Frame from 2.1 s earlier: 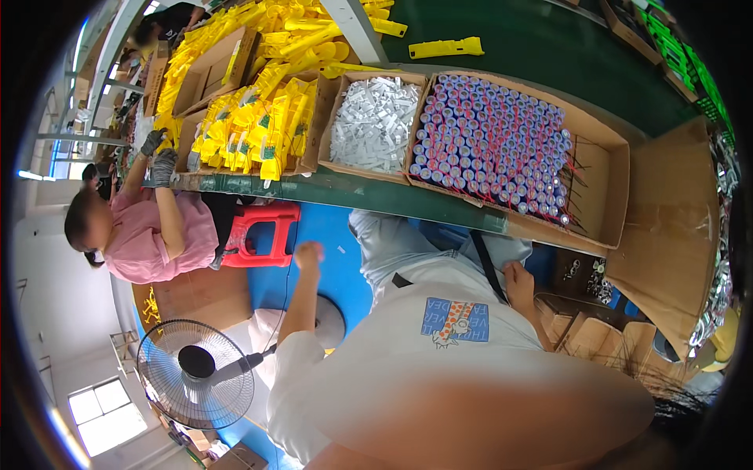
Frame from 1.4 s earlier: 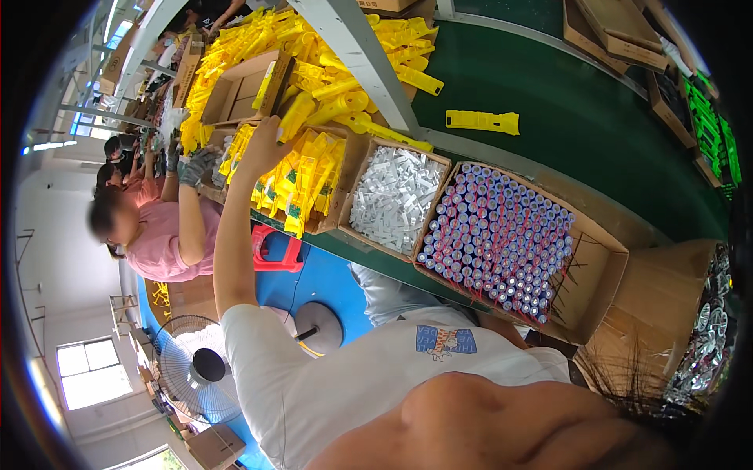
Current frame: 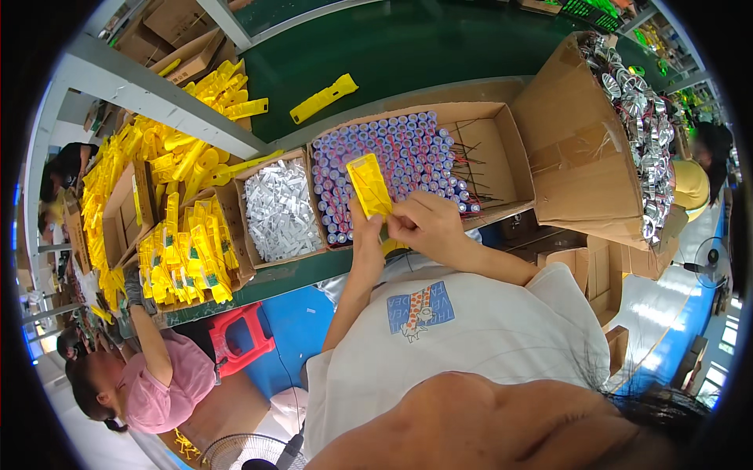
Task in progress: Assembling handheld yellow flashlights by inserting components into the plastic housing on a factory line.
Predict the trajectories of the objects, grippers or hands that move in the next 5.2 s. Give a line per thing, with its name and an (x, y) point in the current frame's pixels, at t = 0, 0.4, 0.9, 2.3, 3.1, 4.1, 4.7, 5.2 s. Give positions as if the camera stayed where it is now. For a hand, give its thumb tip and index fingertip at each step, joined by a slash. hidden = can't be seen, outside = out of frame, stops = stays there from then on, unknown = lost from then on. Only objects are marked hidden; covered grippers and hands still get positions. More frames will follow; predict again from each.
yellow flashlight housing: (373, 194) (361, 198) (383, 211) (302, 250) (311, 244) (300, 81) (443, 50) (443, 50)
yellow flashlight housing: hidden hidden hidden hidden hidden (203, 248) (316, 218) (338, 201)
purple battery with wires: hidden hidden (444, 133) (312, 227) (320, 217) hidden (440, 43) (440, 43)
left hand: (375, 211)/(373, 188) (370, 212)/(372, 186) (385, 221)/(390, 197) (302, 246)/(303, 230) (320, 235)/(310, 221) (214, 256)/(190, 257) (327, 226)/(315, 198) (355, 232)/(333, 195)
right hand: (391, 219)/(398, 218) (449, 131)/(443, 123) (432, 143)/(435, 128) (297, 201)/(291, 198) (299, 203)/(304, 196) (312, 81)/(306, 70) (343, 213)/(333, 214) (348, 222)/(346, 212)

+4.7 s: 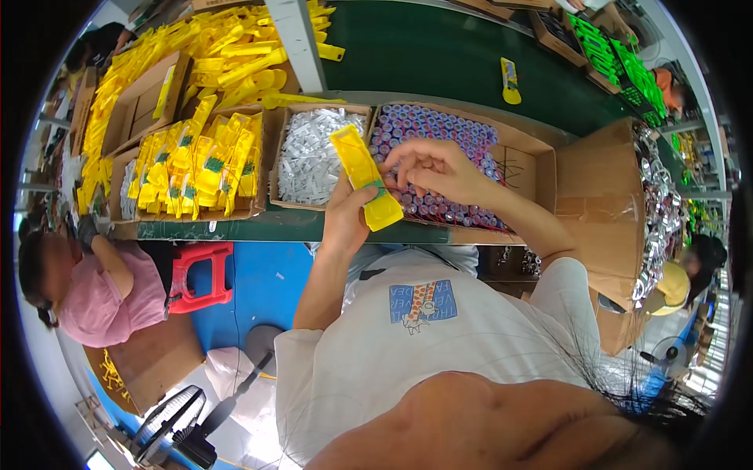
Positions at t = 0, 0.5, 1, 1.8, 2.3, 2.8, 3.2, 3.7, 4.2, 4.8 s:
yellow flashlight housing: (366, 177) (397, 170) (397, 177) (398, 172) (397, 172) (388, 176) (395, 180) (388, 176) (390, 182) (413, 205)
left hand: (376, 189)/(371, 158) (405, 205)/(398, 162) (411, 197)/(400, 165) (393, 185)/(399, 167) (402, 192)/(398, 170) (390, 194)/(387, 173) (397, 196)/(395, 174) (390, 193)/(388, 172) (393, 195)/(387, 168) (422, 214)/(424, 185)
right hand: (404, 181)/(393, 178) (403, 192)/(402, 183) (413, 187)/(419, 179) (412, 194)/(415, 187) (412, 189)/(419, 183) (406, 198)/(417, 192) (413, 186)/(422, 185) (411, 194)/(419, 191) (410, 211)/(423, 209) (506, 212)/(504, 199)

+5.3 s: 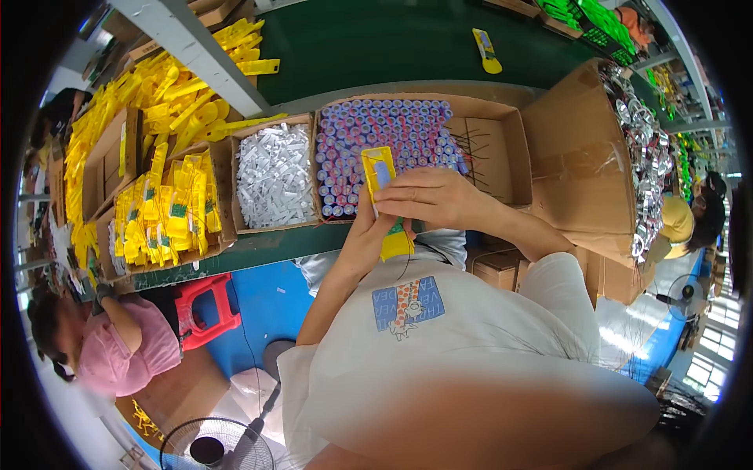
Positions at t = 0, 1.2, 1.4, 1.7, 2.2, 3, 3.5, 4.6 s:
yellow flashlight housing: (386, 202) (298, 224) (298, 217) (376, 49) (465, 43) stops
yellow flashlight housing: hidden hidden hidden hidden (205, 180) (332, 180) (338, 173) (374, 174)
purple battery with wires: (382, 175) (295, 205) (296, 200) (380, 36) hidden hidden hidden hidden
left hand: (395, 206)/(389, 178) (307, 216)/(307, 200) (312, 210)/(308, 195) (230, 196)/(227, 176) (223, 194)/(214, 175) (335, 197)/(328, 167) (347, 194)/(334, 159) (379, 191)/(375, 169)
right hand: (407, 214)/(385, 206) (300, 175)/(295, 170) (293, 164)/(286, 155) (390, 12)/(381, 10) (332, 125)/(306, 99) (349, 189)/(346, 183) (362, 205)/(372, 201) (390, 207)/(393, 206)

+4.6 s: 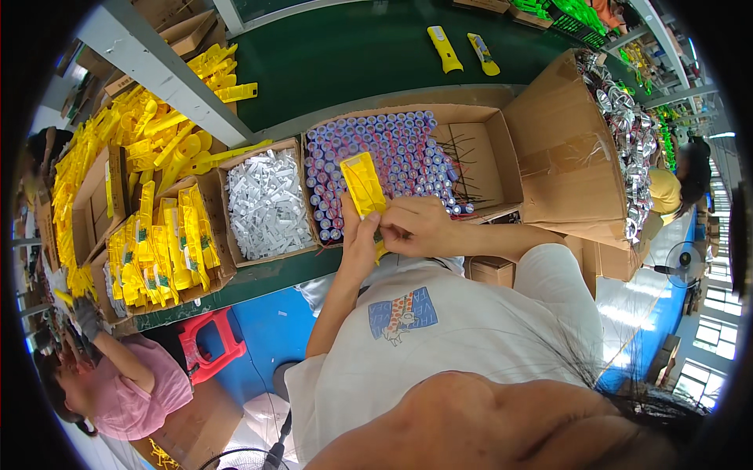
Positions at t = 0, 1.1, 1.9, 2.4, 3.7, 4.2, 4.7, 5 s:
yellow flashlight housing: (366, 194) (366, 209) (290, 245) (315, 234) (412, 57) stops
yellow flashlight housing: hidden hidden hidden hidden (267, 224) (314, 210) (346, 218) (367, 222)
purple battery with wires: hidden (377, 187) (275, 233) (302, 221) (408, 49) stops
purple battery with wires: hidden hidden hidden hidden hidden hidden (430, 125) (396, 137)
left hand: (374, 211)/(366, 188) (377, 223)/(367, 195) (288, 256)/(275, 231) (310, 250)/(297, 223) (275, 216)/(270, 198) (324, 223)/(306, 193) (361, 227)/(341, 195) (378, 226)/(365, 198)
right hand: (386, 226)/(389, 225) (401, 233)/(384, 230) (282, 192)/(279, 187) (284, 194)/(279, 187) (329, 224)/(306, 224) (331, 216)/(333, 203) (431, 123)/(436, 119) (405, 151)/(396, 131)

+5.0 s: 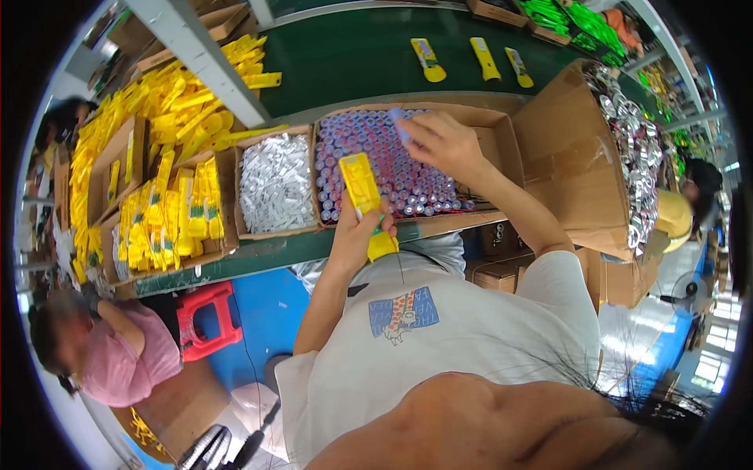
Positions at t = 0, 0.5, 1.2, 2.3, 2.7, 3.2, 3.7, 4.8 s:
yellow flashlight housing: (367, 204) (280, 226) (293, 230) (324, 183) (404, 62) (412, 58) stops
yellow flashlight housing: hidden hidden hidden hidden (179, 204) (283, 184) (327, 161) (364, 186)
purple battery with wires: (400, 125) (268, 213) (282, 218) (319, 167) (403, 53) (412, 49) stops
small white plastic piece: hidden hidden (294, 180) (305, 143) hidden hidden hidden hidden
left hand: (379, 212)/(370, 185) (299, 226)/(283, 201) (306, 227)/(299, 205) (292, 197)/(296, 177) (215, 216)/(199, 208) (308, 194)/(288, 170) (332, 179)/(326, 158) (374, 195)/(366, 177)
right hand: (412, 144)/(403, 123) (313, 196)/(296, 192) (302, 184)/(297, 180) (316, 120)/(307, 119) (392, 29)/(392, 28) (307, 183)/(304, 175) (342, 169)/(352, 162) (417, 156)/(423, 152)

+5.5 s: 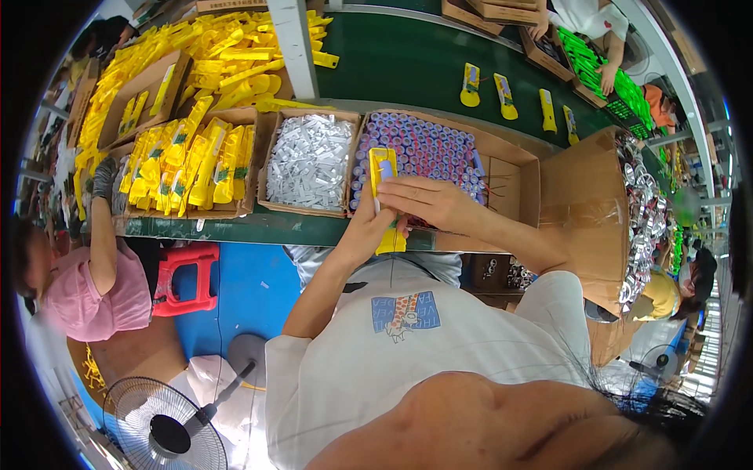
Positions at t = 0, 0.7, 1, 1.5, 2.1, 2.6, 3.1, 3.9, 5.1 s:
yellow flashlight housing: (386, 197) (335, 203) (341, 201) (364, 177) (464, 80) stops
yellow flashlight housing: hidden hidden hidden hidden (253, 153) (328, 165) (344, 159) (395, 193) (326, 200)
purple battery with wires: (386, 172) (327, 186) (334, 182) (364, 160) (463, 72) stops
purple battery with wires: hidden hidden hidden hidden hidden hidden hidden (397, 191) (319, 183)
small white plastic piece: hidden (326, 144) (326, 152) (348, 131) hidden hidden hidden hidden hidden
left hand: (392, 209)/(390, 182) (338, 206)/(337, 188) (343, 201)/(344, 188) (355, 180)/(361, 157) (280, 162)/(273, 156) (345, 184)/(333, 166) (341, 175)/(345, 156) (404, 203)/(403, 179) (322, 198)/(326, 185)
right hand: (405, 215)/(385, 198) (335, 145)/(327, 140) (335, 149)/(330, 140) (361, 118)/(355, 117) (375, 104)/(360, 75) (341, 179)/(341, 169) (362, 189)/(369, 185) (418, 192)/(405, 175) (320, 153)/(317, 149)

